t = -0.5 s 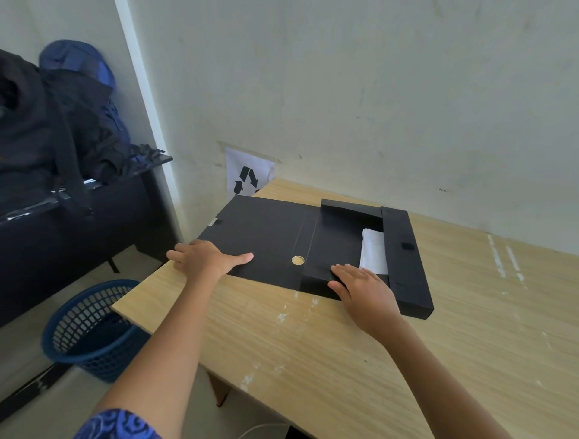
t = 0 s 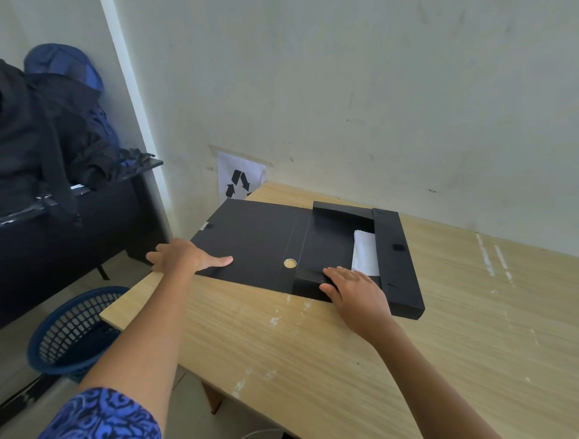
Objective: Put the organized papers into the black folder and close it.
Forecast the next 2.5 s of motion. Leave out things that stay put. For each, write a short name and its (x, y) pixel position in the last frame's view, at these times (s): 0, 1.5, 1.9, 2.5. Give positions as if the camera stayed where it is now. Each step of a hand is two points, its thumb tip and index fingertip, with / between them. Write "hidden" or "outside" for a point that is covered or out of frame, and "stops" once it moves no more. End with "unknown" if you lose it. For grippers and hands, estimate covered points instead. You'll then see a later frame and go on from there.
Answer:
black box folder: (321, 252) (368, 253) (369, 259) (409, 267)
left hand: (234, 256)/(179, 256) (336, 244)/(321, 225) (335, 254)/(317, 236) (389, 289)/(384, 264)
right hand: (325, 280)/(326, 265) (417, 233)/(414, 225) (420, 268)/(414, 262) (457, 278)/(444, 278)

